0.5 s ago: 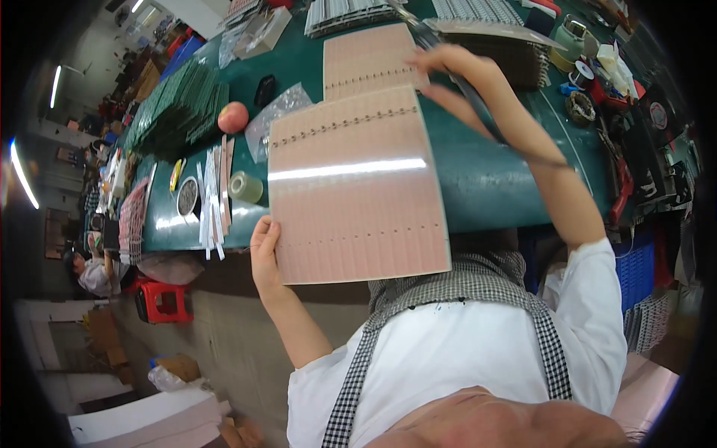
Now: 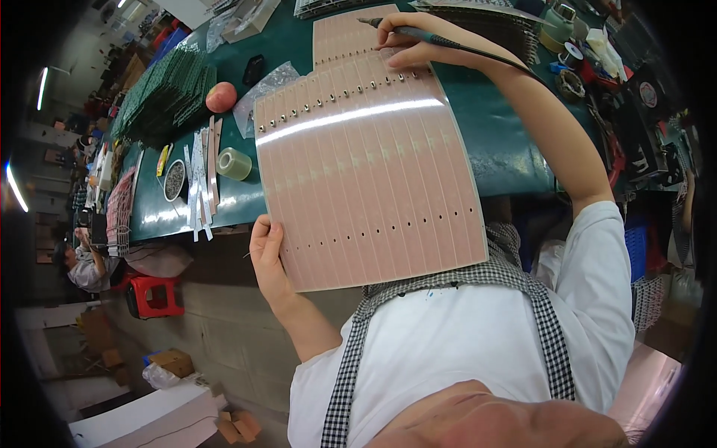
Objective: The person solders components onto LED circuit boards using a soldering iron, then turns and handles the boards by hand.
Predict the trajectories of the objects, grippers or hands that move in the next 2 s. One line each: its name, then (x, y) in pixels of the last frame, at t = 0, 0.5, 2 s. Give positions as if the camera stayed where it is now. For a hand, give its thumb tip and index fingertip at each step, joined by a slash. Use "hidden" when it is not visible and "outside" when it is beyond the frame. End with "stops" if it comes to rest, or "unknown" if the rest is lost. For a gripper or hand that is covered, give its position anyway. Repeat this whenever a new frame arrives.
corded soldering iron: (420, 35) (426, 37) (445, 43)
right hand: (390, 64)/(384, 47) (406, 73)/(393, 48) (426, 77)/(407, 50)

